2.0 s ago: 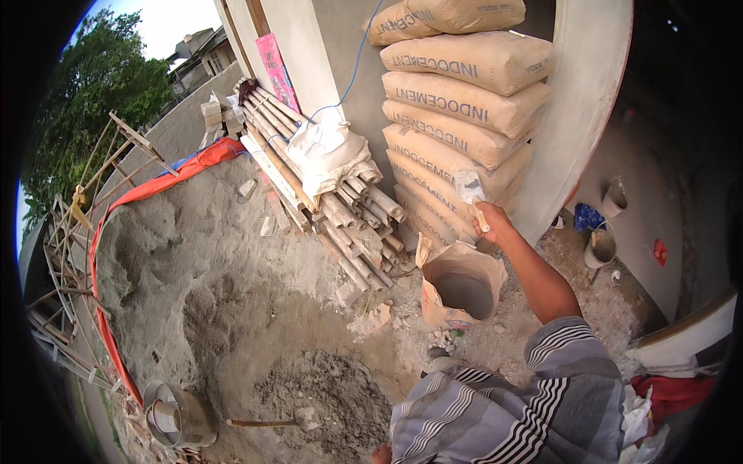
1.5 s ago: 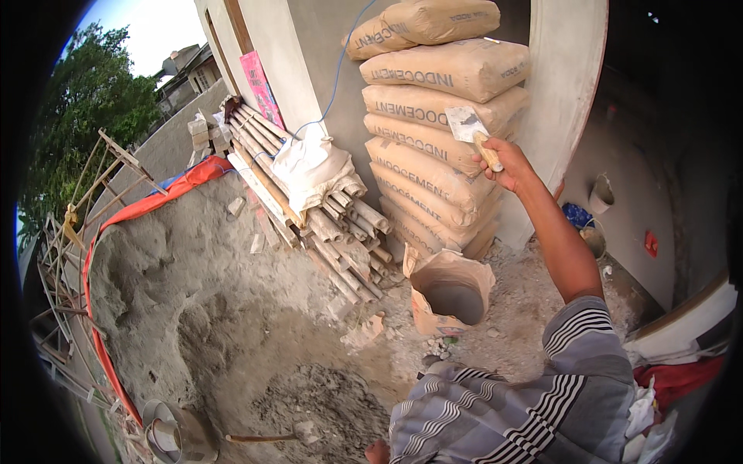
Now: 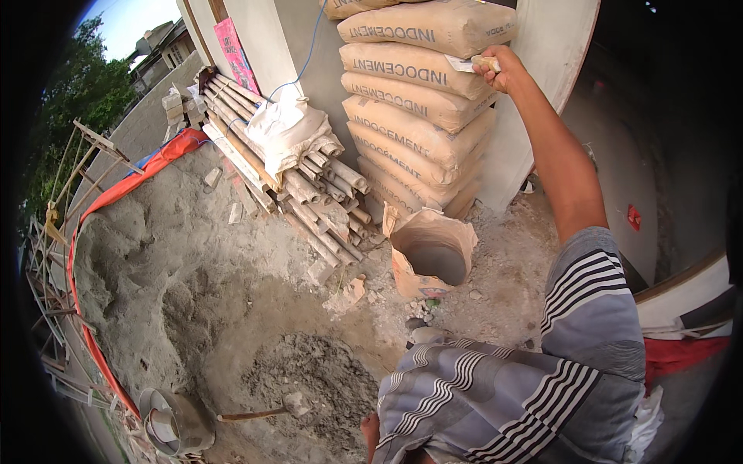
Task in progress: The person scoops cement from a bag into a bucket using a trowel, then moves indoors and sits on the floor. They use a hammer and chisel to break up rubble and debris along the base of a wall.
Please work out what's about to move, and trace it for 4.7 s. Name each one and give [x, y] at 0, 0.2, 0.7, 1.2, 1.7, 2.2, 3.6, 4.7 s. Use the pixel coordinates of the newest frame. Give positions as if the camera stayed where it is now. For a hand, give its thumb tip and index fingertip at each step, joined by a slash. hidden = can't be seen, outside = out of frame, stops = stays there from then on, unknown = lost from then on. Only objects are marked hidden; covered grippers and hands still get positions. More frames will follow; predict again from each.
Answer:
left hand: [373, 414]/[378, 420] [372, 417]/[376, 422] [372, 420]/[374, 427] [364, 418]/[368, 424] [387, 428]/[389, 430] [368, 421]/[370, 421] [411, 354]/[409, 355] [512, 264]/[505, 267]
right hand: [486, 58]/[480, 62] [486, 56]/[478, 61] [508, 100]/[493, 118] [458, 269]/[459, 277] [459, 339]/[468, 345] [453, 331]/[460, 335] [515, 365]/[514, 372] [600, 326]/[593, 333]

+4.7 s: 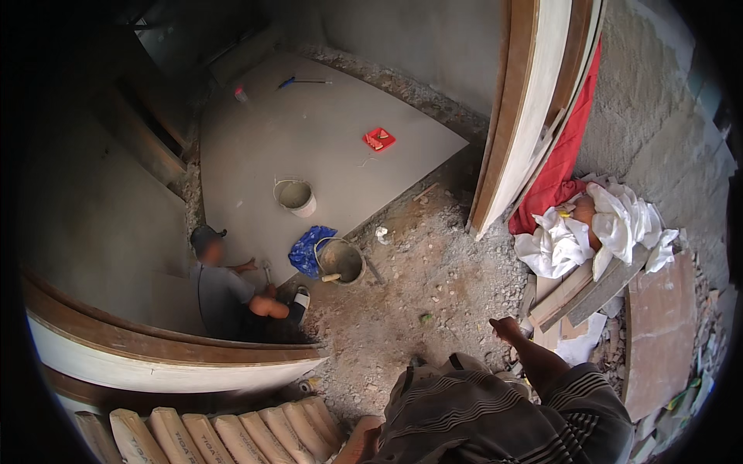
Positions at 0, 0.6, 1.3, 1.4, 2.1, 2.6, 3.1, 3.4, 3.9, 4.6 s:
left hand: [382, 419]/[383, 423] [372, 316]/[370, 317] [408, 282]/[409, 291] [411, 281]/[410, 293] [412, 332]/[417, 340] [441, 364]/[445, 370] [419, 359]/[430, 360] [422, 356]/[427, 360] [405, 333]/[402, 343] [411, 348]/[404, 353]
right hand: [491, 324]/[495, 334] [500, 269]/[502, 272] [495, 215]/[496, 217] [500, 222]/[502, 223] [459, 248]/[460, 248] [441, 253]/[438, 252] [431, 259]/[430, 259] [448, 267]/[443, 265] [461, 268]/[462, 267] [441, 285]/[444, 285]

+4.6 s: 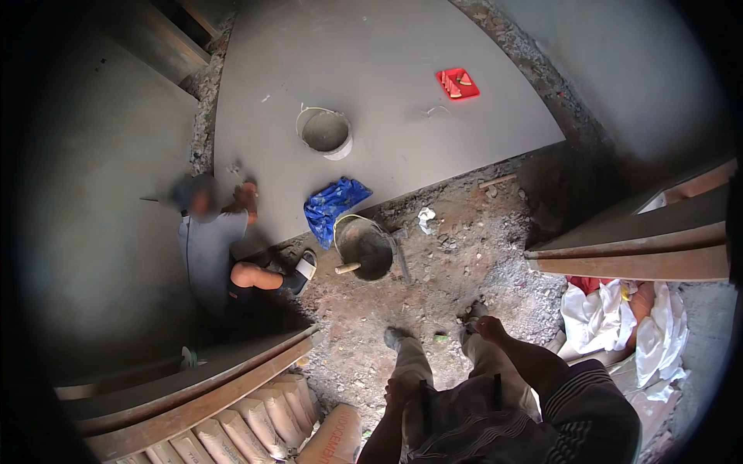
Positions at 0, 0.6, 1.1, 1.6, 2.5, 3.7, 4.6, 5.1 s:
metal-handled hammer: [402, 260] [402, 260] [403, 249] [413, 242] [529, 261] [606, 169] [584, 23] outside
left hand: [416, 383]/[406, 382] [391, 373]/[380, 369] [387, 363]/[376, 359] [392, 375]/[382, 375] [395, 303]/[393, 308] [501, 86]/[496, 92] [542, 90]/[544, 94] [512, 14]/[509, 20]
right hand: [476, 327]/[479, 325] [408, 270]/[410, 270] [405, 267]/[410, 263] [424, 257]/[427, 254] [524, 295]/[525, 300] [599, 184]/[600, 193] [589, 31]/[590, 41] [557, 5]/[560, 12]

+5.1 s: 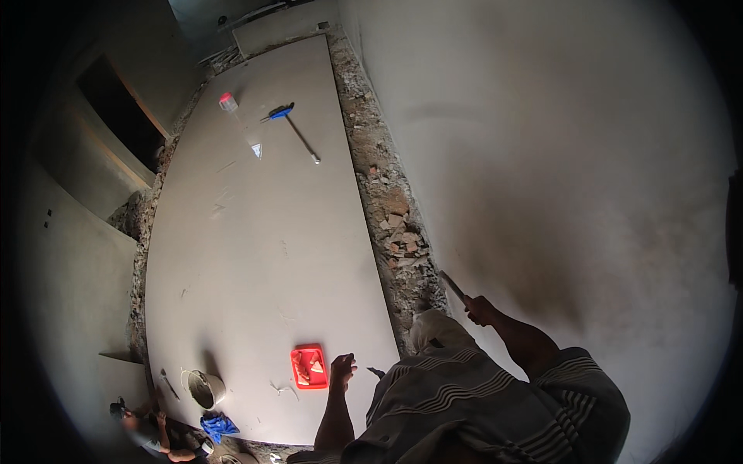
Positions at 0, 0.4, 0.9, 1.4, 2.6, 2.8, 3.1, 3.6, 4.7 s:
metal-handled hammer: [455, 289] [432, 237] [396, 162] [390, 123] [359, 59] [358, 54] [356, 53] [350, 43] [341, 25]
left hand: [351, 355]/[351, 355] [339, 283]/[340, 287] [366, 285]/[365, 295] [308, 162]/[309, 166] [324, 111]/[325, 115] [305, 82]/[306, 84] [299, 47]/[300, 50] [308, 47]/[308, 49] [317, 26]/[317, 30]
right hand: [465, 300]/[467, 312] [437, 247]/[442, 249] [402, 162]/[410, 174] [396, 131]/[397, 131] [360, 60]/[364, 63] [358, 54]/[363, 56] [359, 54]/[359, 55] [350, 43]/[353, 45] [341, 25]/[343, 26]

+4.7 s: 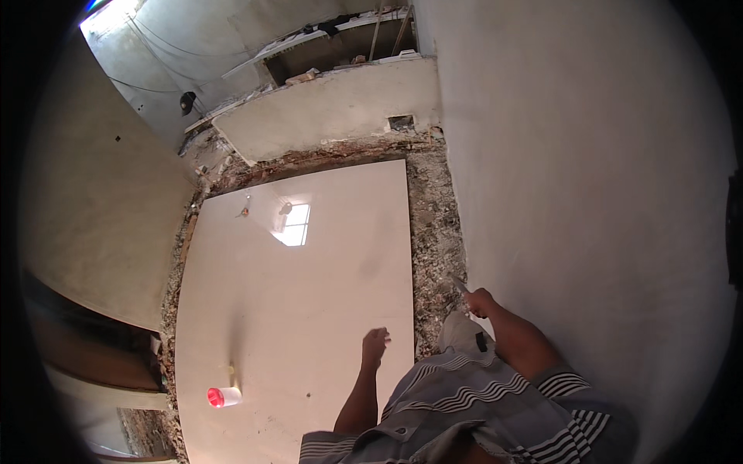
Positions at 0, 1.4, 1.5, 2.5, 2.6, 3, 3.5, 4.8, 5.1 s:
metal-handled hammer: [466, 296] [443, 144] [442, 142] [378, 107] [352, 111] [308, 116] [272, 114] [212, 151] [204, 155]
left hand: [385, 330]/[386, 332] [374, 194]/[375, 203] [369, 180]/[371, 188] [370, 150]/[374, 155] [378, 160]/[380, 165] [328, 159]/[332, 163] [325, 156]/[329, 157] [236, 182]/[237, 184] [234, 180]/[235, 183]
right hand: [463, 293]/[471, 306] [447, 150]/[453, 155] [446, 144]/[453, 150] [385, 105]/[390, 107] [359, 108]/[367, 110] [313, 112]/[320, 114] [275, 110]/[282, 111] [214, 154]/[217, 153] [206, 155]/[208, 153]

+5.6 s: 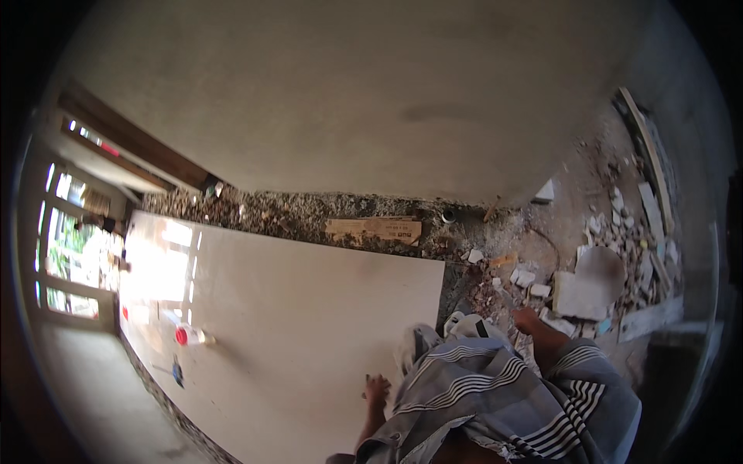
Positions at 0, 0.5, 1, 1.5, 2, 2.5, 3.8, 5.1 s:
metal-handled hammer: [514, 302] [457, 234] [313, 172] [283, 179] [241, 187] [208, 187] [189, 178] [163, 182]
left hand: [380, 376]/[384, 379] [391, 327]/[396, 334] [302, 246]/[308, 251] [324, 262]/[327, 264] [249, 249]/[254, 250] [258, 251]/[262, 253] [168, 229]/[171, 231] [164, 229]/[167, 232]
right hand: [513, 316]/[517, 320] [470, 243]/[479, 251] [321, 171]/[334, 176] [289, 177]/[296, 176] [244, 184]/[252, 183] [210, 185]/[217, 182] [189, 178]/[195, 174] [164, 182]/[165, 183]

